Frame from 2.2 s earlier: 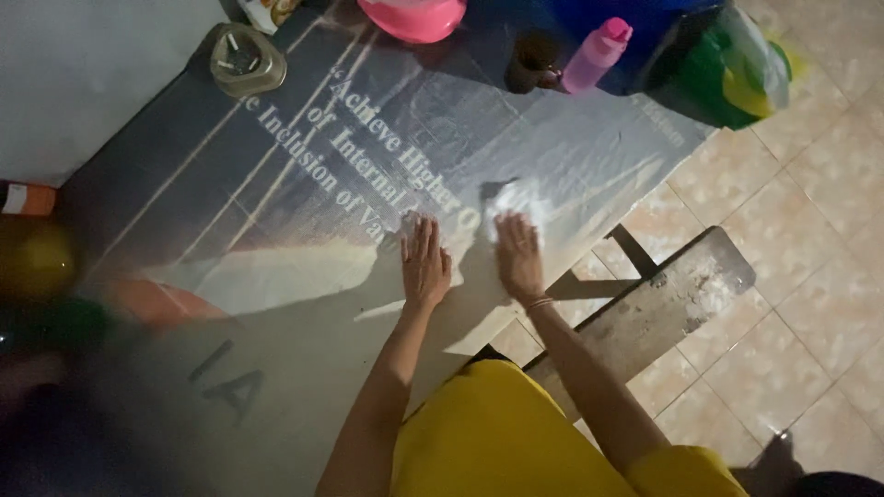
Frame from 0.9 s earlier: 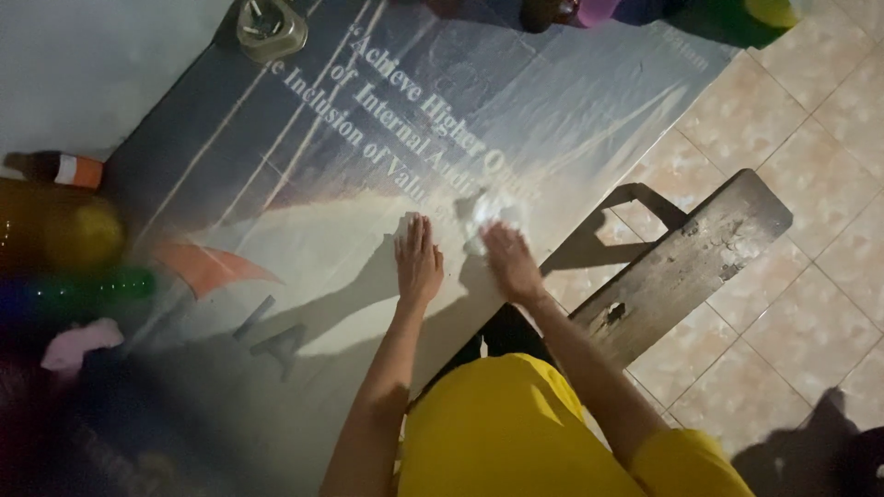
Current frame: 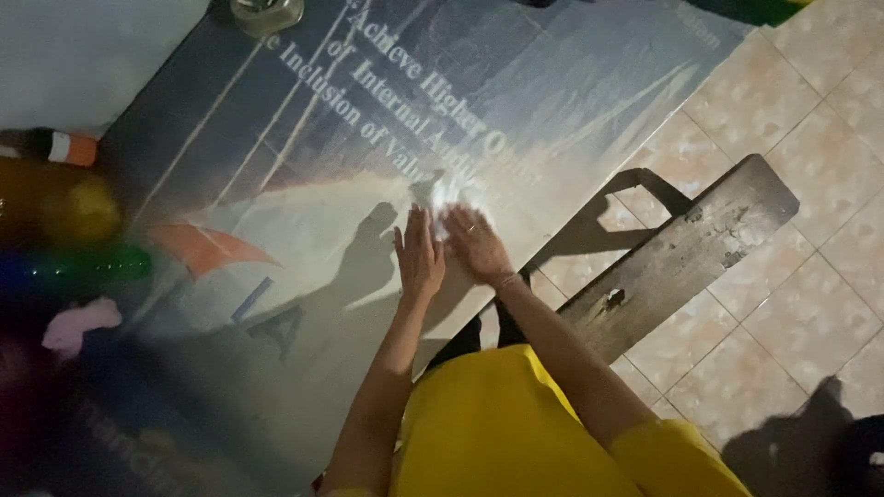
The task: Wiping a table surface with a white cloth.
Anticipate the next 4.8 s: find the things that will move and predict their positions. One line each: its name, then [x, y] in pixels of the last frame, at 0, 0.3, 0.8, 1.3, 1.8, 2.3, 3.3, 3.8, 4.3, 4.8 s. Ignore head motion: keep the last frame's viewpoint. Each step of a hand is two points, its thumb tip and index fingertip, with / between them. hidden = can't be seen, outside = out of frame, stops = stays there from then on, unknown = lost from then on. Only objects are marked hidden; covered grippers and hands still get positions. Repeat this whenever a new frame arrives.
white cloth: [453, 202] [557, 161] [445, 227] [539, 177] [468, 255] [509, 220] [469, 216] [465, 193] [445, 121] [439, 67]
left hand: [439, 237]/[423, 207] [440, 236]/[424, 205] [446, 234]/[431, 204] [445, 241]/[433, 209] [445, 240]/[431, 210] [446, 240]/[434, 212] [467, 239]/[463, 206] [493, 225]/[483, 191] [459, 156]/[462, 121] [456, 101]/[455, 63]
right hand: [450, 245]/[444, 214] [532, 189]/[536, 160] [443, 272]/[436, 243] [515, 208]/[523, 178] [452, 297]/[451, 267] [489, 246]/[497, 219] [500, 215]/[500, 205] [523, 196]/[549, 171] [526, 193]/[552, 169] [514, 189]/[540, 161]

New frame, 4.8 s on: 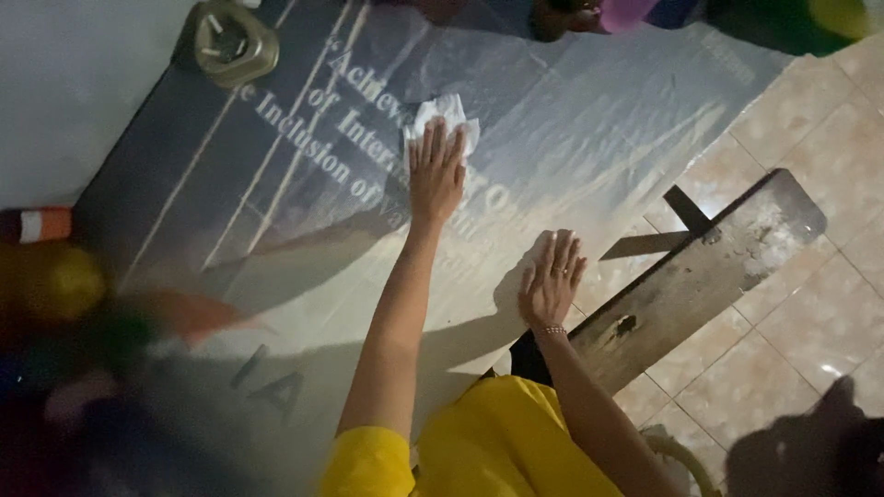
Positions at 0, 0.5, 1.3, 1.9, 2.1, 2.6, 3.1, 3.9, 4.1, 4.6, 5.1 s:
white cloth: [442, 128] [491, 164] [549, 118] [527, 118] [536, 135] [475, 144] [490, 197] [474, 219] [444, 213] [442, 215] [451, 180]
left hand: [463, 161]/[460, 125] [494, 198]/[509, 169] [554, 154]/[573, 120] [538, 155]/[551, 118] [539, 172]/[555, 138] [492, 180]/[492, 144] [505, 230]/[506, 196] [491, 251]/[493, 219] [467, 250]/[462, 217] [467, 247]/[459, 216] [470, 216]/[471, 183]
right hand: [532, 261]/[557, 230] [539, 219]/[558, 183] [542, 221]/[559, 182] [541, 220]/[559, 181] [543, 220]/[559, 180] [540, 221]/[557, 183] stops

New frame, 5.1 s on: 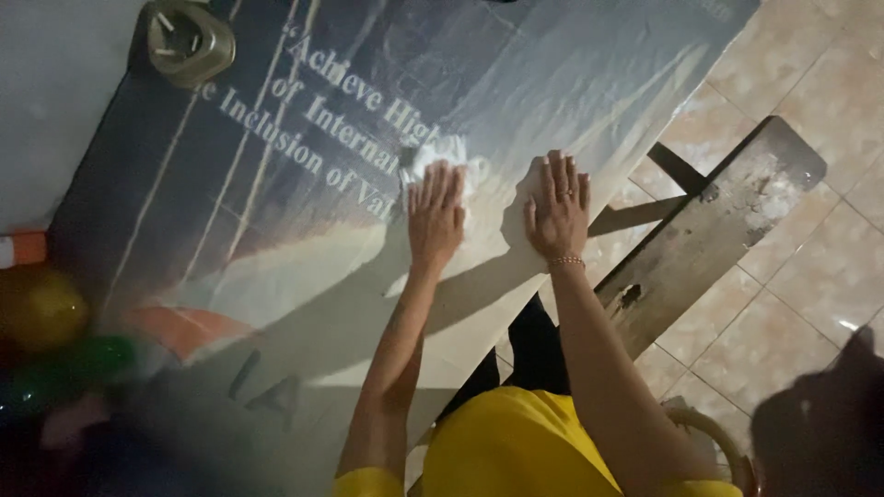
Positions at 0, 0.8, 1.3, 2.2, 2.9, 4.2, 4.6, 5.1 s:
white cloth: [437, 166] [501, 128] [558, 88] [513, 143] [412, 140] [496, 276] [417, 199] [466, 195]
left hand: [461, 203]/[458, 167] [516, 163]/[521, 126] [563, 124]/[577, 79] [518, 180]/[528, 140] [438, 168]/[420, 134] [505, 312]/[517, 282] [442, 232]/[425, 198] [486, 232]/[476, 195]
right hand: [531, 196]/[548, 155] [531, 200]/[549, 158] [533, 199]/[554, 159] [532, 200]/[552, 159] [536, 203]/[558, 163] [535, 210]/[553, 170] stops

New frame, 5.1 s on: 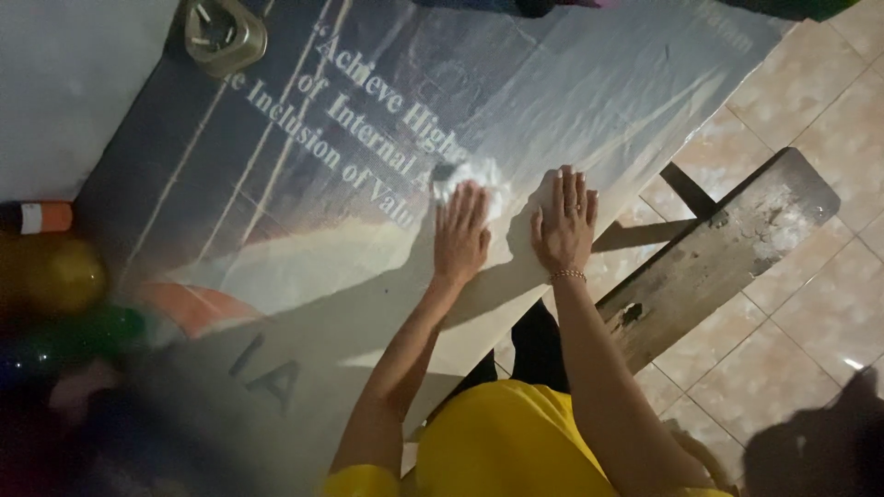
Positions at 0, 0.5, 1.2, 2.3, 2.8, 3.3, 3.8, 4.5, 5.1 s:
white cloth: [470, 189] [432, 101] [474, 86] [541, 69] [568, 65] [651, 132] [657, 97] [627, 106] [514, 126]
left hand: [487, 228]/[480, 190] [459, 137]/[443, 98] [490, 126]/[488, 83] [550, 109]/[557, 65] [573, 105]/[588, 60] [641, 170]/[679, 139] [655, 137]/[680, 90] [616, 145]/[646, 108] [521, 165]/[523, 128]
right hand: [538, 210]/[561, 170] [540, 209]/[563, 170] [540, 211]/[564, 171] [540, 217]/[564, 175] [539, 219]/[563, 179] [527, 226]/[548, 195] [511, 241]/[537, 205] [533, 221]/[554, 188] [540, 214]/[562, 173]

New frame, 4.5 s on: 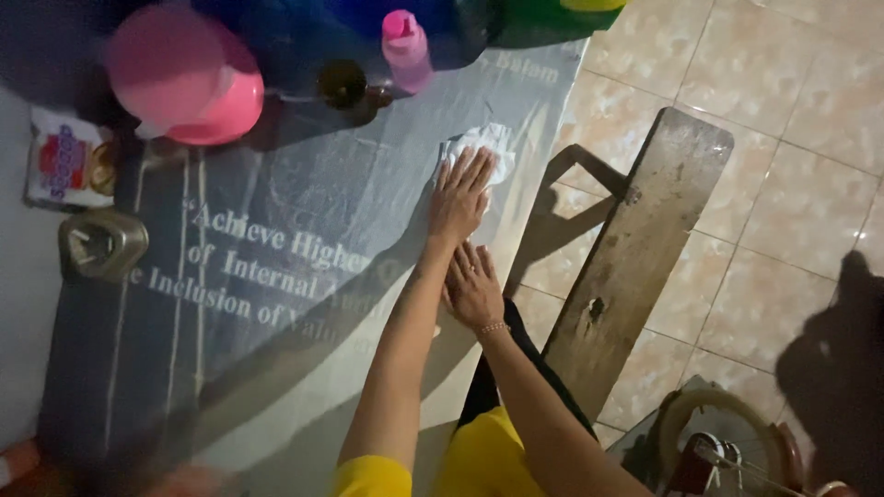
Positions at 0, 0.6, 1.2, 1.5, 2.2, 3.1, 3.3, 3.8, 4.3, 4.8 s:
white cloth: [478, 156] [390, 206] [317, 285] [365, 298] [329, 313] [375, 302] [350, 270] [383, 309] [346, 256] [383, 307]
left hand: [485, 190]/[492, 153] [413, 235]/[398, 205] [347, 299]/[318, 281] [397, 321]/[370, 296] [361, 326]/[335, 306] [406, 324]/[386, 299] [379, 292]/[356, 267] [413, 333]/[390, 305] [377, 275]/[351, 251] [410, 328]/[390, 303]

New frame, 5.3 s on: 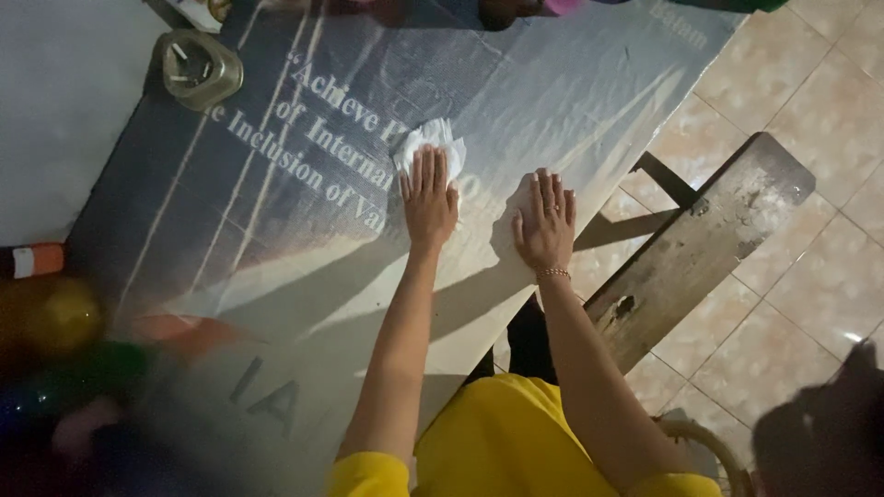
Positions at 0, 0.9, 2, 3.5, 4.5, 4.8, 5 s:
white cloth: [430, 152] [457, 139] [488, 181] [493, 212] [479, 132] [528, 138] [520, 134]
left hand: [452, 186]/[438, 148] [477, 178]/[469, 137] [491, 215]/[493, 181] [495, 225]/[485, 190] [502, 162]/[494, 127] [541, 172]/[547, 135] [533, 167]/[538, 131]
right hand: [519, 211]/[538, 172] [519, 214]/[536, 175] [522, 225]/[539, 183] stops

